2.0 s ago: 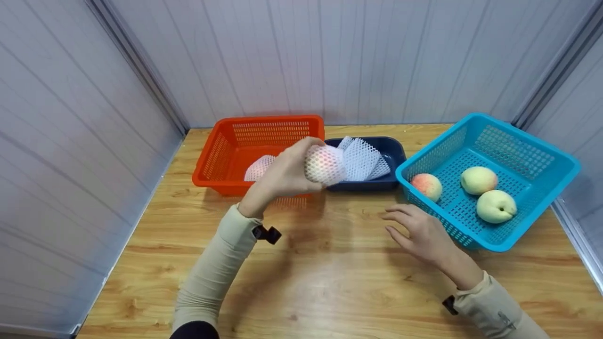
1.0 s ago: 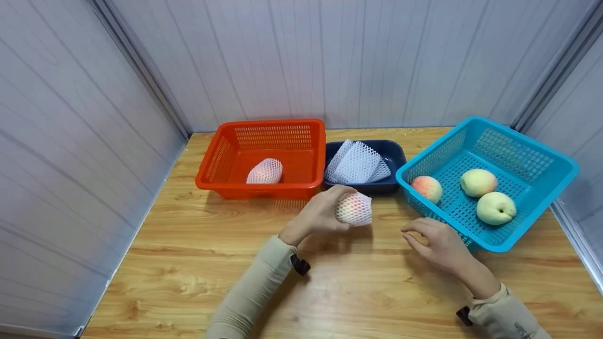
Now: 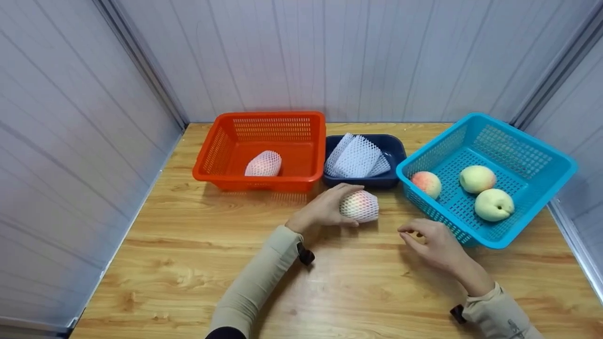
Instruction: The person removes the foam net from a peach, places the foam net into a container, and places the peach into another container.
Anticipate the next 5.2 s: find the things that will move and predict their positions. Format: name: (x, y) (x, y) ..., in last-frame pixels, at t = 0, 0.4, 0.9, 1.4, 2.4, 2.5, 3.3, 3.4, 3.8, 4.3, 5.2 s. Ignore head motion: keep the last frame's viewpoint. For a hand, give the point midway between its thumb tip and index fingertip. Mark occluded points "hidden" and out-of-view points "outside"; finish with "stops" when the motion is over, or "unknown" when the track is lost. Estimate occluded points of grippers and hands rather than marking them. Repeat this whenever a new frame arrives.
yellow-red peach: (358, 206) (362, 199) (362, 198) (362, 198) (362, 198) (362, 198) (363, 202) (363, 203) (362, 204) (363, 209) (362, 223)
white foam net: (360, 206) (363, 199) (363, 198) (363, 198) (363, 198) (363, 198) (366, 202) (365, 203) (364, 204) (365, 209) (366, 224)
left hand: (358, 204) (355, 197) (340, 195) (323, 210) (346, 190) (351, 189) (359, 195) (360, 197) (359, 201) (356, 207) (357, 217)
right hand: (398, 232) (398, 235) (401, 236) (403, 237) (389, 225) (385, 224) (380, 230) (381, 230) (382, 229) (391, 217) (373, 223)

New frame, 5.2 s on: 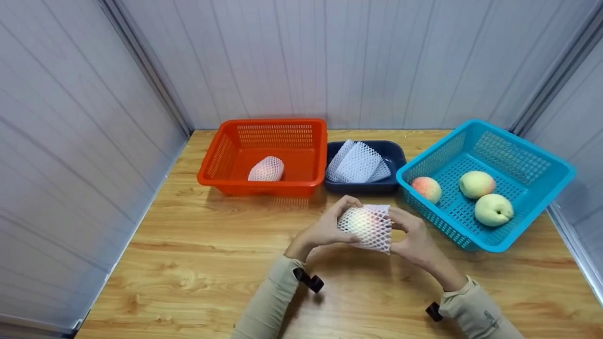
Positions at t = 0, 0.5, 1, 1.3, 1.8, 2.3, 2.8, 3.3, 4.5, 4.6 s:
yellow-red peach: (362, 226) (365, 230) (368, 227) (369, 228) (371, 229) (379, 232) (390, 236) (398, 232) (404, 236) (403, 237)
white foam net: (367, 227) (369, 231) (367, 229) (366, 230) (368, 230) (369, 232) (365, 232) (356, 226) (357, 166) (359, 160)
left hand: (357, 220) (360, 226) (348, 208) (351, 218) (349, 219) (348, 219) (344, 220) (335, 216) (335, 171) (339, 166)
right hand: (374, 226) (372, 230) (378, 227) (377, 230) (385, 231) (385, 235) (390, 236) (396, 235) (405, 240) (404, 240)

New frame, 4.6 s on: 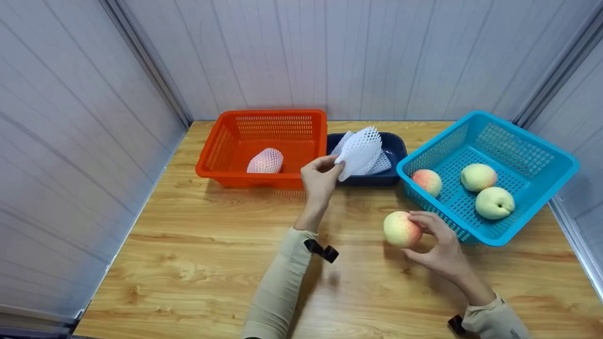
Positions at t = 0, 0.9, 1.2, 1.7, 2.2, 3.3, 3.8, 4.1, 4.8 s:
yellow-red peach: (402, 230) (404, 231) (404, 230) (403, 231) (403, 232) (404, 228) (431, 208) (453, 198) (466, 194)
white foam net: (359, 153) (373, 142) (377, 148) (374, 151) stops
left hand: (338, 158) (369, 155) (372, 160) (373, 168) (378, 177) (374, 180) (382, 176) (404, 180) (423, 193)
right hand: (403, 233) (404, 234) (405, 234) (405, 235) (404, 236) (406, 231) (431, 212) (454, 202) (462, 193)

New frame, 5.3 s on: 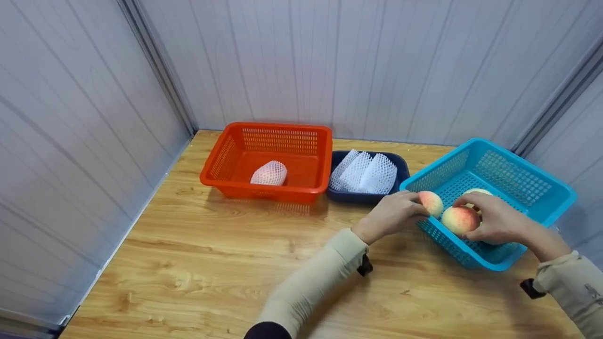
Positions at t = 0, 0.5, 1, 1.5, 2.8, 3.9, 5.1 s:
yellow-red peach: (460, 221) (452, 223) (451, 225) (456, 227) (472, 241) stops
left hand: (426, 215) (425, 216) (424, 216) (425, 217) (423, 217) (420, 217) (340, 204)
right hand: (453, 221) (445, 222) (446, 221) (444, 221) (441, 212) (422, 248) (397, 237)

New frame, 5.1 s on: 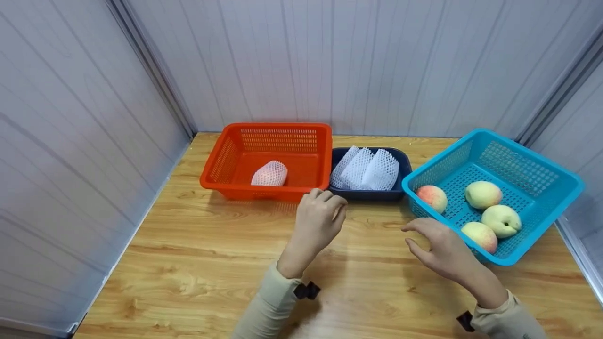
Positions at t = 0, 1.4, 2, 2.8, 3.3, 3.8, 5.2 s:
pink peach in white foam net: (269, 174) (269, 174) (269, 174) (269, 174) (272, 173) (275, 173) (283, 155)
left hand: (342, 203) (303, 201) (296, 197) (258, 162) (268, 176) (271, 178) (276, 155)
right hand: (401, 234) (320, 188) (316, 189) (316, 189) (316, 190) (316, 190) (337, 202)

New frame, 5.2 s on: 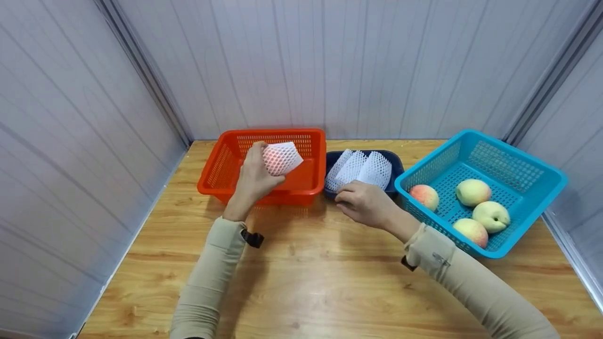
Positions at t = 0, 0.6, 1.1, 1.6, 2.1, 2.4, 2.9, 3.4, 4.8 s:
pink peach in white foam net: (280, 158) (301, 171) (323, 191) (343, 208) (351, 214) (354, 215) (359, 213) (357, 210) (353, 210)
left hand: (273, 159) (295, 171) (318, 190) (339, 207) (345, 213) (350, 214) (355, 211) (352, 207) (325, 207)
right hand: (333, 203) (364, 218) (383, 226) (393, 230) (394, 234) (393, 237) (393, 239) stops

